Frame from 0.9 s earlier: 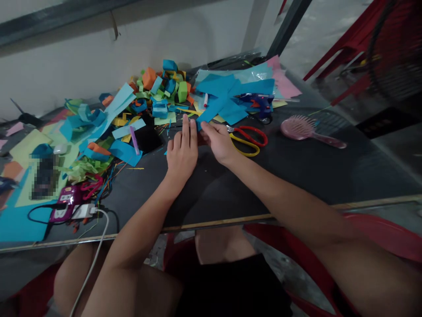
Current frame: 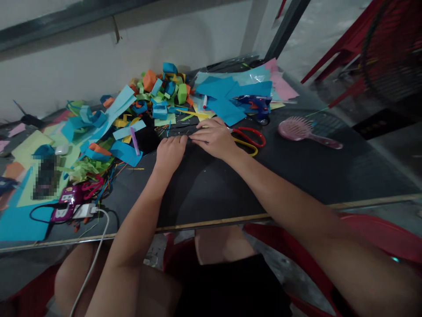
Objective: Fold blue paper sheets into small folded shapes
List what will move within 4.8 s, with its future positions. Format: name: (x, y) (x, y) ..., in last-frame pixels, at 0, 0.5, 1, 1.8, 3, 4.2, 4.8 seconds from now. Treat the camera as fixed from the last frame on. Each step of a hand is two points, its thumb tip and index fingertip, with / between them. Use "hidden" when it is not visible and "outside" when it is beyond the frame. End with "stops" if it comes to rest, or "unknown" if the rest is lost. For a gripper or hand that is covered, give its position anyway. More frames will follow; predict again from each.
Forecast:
folded blue paper: hidden hidden (183, 133) (175, 132) (188, 140) (199, 146) (196, 146)
left hand: (182, 142)/(184, 140) (182, 146)/(184, 148) (177, 128)/(160, 115) (178, 129)/(180, 134) (195, 142)/(192, 146) (206, 156)/(204, 158) (203, 142)/(207, 154)
right hand: (191, 139)/(186, 139) (192, 143)/(190, 143) (187, 138)/(189, 143) (189, 157)/(191, 159) (187, 137)/(189, 141) (198, 119)/(192, 129) (185, 132)/(189, 143)

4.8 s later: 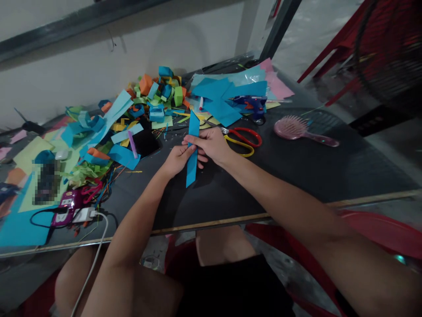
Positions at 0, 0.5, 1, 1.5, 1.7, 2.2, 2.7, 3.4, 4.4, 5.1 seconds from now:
folded blue paper: (193, 148) (195, 150) (199, 150) (200, 140) (207, 132) (230, 112) (199, 140) (183, 136) (182, 136) (178, 139)
left hand: (199, 144)/(204, 156) (202, 149)/(206, 158) (205, 152)/(207, 162) (204, 149)/(206, 154) (204, 148)/(207, 157) (199, 154)/(203, 158) (192, 144)/(196, 143) (172, 127)/(171, 139) (174, 131)/(171, 131) (162, 129)/(161, 132)
right hand: (181, 135)/(185, 145) (191, 122)/(187, 131) (211, 104)/(198, 117) (194, 120)/(195, 126) (207, 108)/(205, 115) (239, 86)/(231, 97) (207, 111)/(204, 115) (187, 142)/(192, 146) (192, 137)/(188, 137) (189, 140)/(184, 139)

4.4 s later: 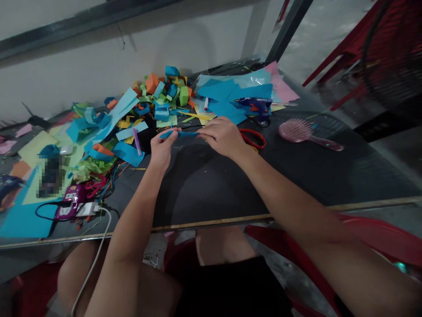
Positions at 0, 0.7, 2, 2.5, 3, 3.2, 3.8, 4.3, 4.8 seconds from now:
left hand: (179, 129)/(176, 129) (167, 127)/(166, 130) (171, 124)/(170, 129) (181, 130)/(176, 132) (177, 127)/(175, 132) (178, 128)/(175, 133) (188, 135)/(184, 131) (184, 132)/(183, 132) (179, 130)/(179, 136)
right hand: (196, 135)/(192, 135) (194, 139)/(188, 138) (193, 138)/(189, 139) (191, 141)/(189, 145) (192, 141)/(190, 145) (192, 141)/(191, 146) (192, 141)/(187, 137) (189, 139)/(187, 142) (185, 140)/(194, 149)

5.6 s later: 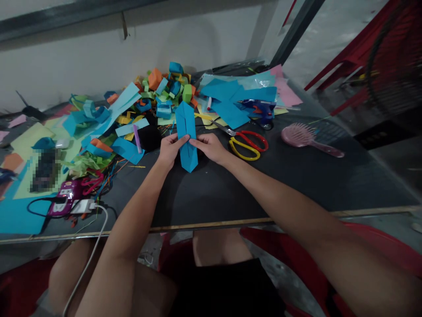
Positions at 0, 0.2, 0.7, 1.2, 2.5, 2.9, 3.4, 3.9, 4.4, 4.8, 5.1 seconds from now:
folded blue paper: (187, 137) (187, 138) (187, 139) (188, 138) (190, 143) (190, 144) (195, 135) (190, 138) (188, 160) (180, 159) (179, 160)
left hand: (191, 135)/(189, 136) (192, 136)/(188, 137) (192, 135)/(189, 137) (192, 137)/(189, 139) (179, 142)/(189, 139) (176, 147)/(184, 145) (180, 141)/(187, 131) (180, 145)/(193, 137) (186, 165)/(178, 156) (172, 162)/(175, 159) (171, 160)/(173, 157)
right hand: (187, 140)/(197, 150) (187, 140)/(200, 150) (187, 139)/(200, 150) (187, 140)/(196, 151) (191, 131)/(206, 144) (191, 133)/(205, 144) (197, 123)/(210, 138) (189, 133)/(202, 144) (192, 153)/(181, 149) (189, 157)/(180, 159) (186, 166)/(178, 161)

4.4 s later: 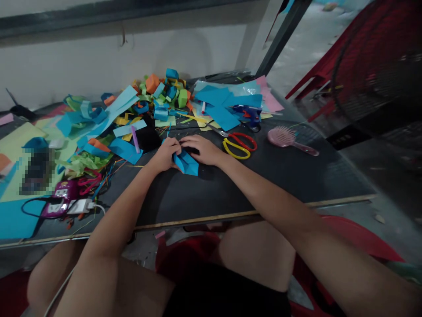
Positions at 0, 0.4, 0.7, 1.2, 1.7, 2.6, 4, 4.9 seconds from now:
folded blue paper: (185, 160) (178, 159) (177, 160) (176, 162) (184, 156) (186, 151) (186, 154) (185, 142)
left hand: (184, 166)/(176, 157) (170, 162)/(173, 160) (170, 160)/(171, 158) (174, 155)/(171, 152) (178, 163)/(175, 159) (184, 159)/(183, 158) (188, 163)/(185, 163) (180, 155)/(183, 156)
right hand: (189, 154)/(178, 150) (187, 157)/(178, 160) (184, 167)/(176, 162) (183, 166)/(178, 162) (192, 150)/(189, 157) (191, 158)/(190, 163) (191, 163)/(190, 167) (190, 153)/(183, 151)

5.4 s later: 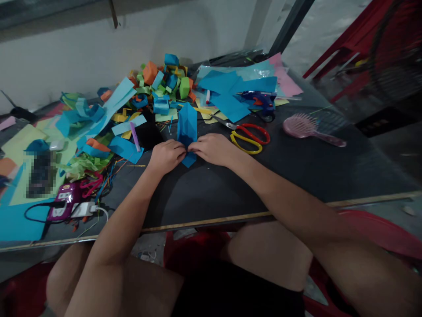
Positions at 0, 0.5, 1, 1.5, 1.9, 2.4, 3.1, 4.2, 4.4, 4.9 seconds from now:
left hand: (185, 152)/(185, 153) (185, 155)/(183, 156) (177, 155)/(185, 156) (179, 156)/(185, 158) (181, 152)/(186, 149) (180, 152)/(187, 152) (179, 147)/(185, 145) (186, 148)/(185, 151) stops
right hand: (194, 151)/(189, 151) (201, 153)/(191, 151) (212, 160)/(194, 154) (213, 160)/(194, 155) (212, 155)/(196, 153) (206, 147)/(194, 148) (209, 147)/(197, 151) (208, 149)/(199, 154) (206, 148)/(198, 153) (201, 145)/(189, 142)

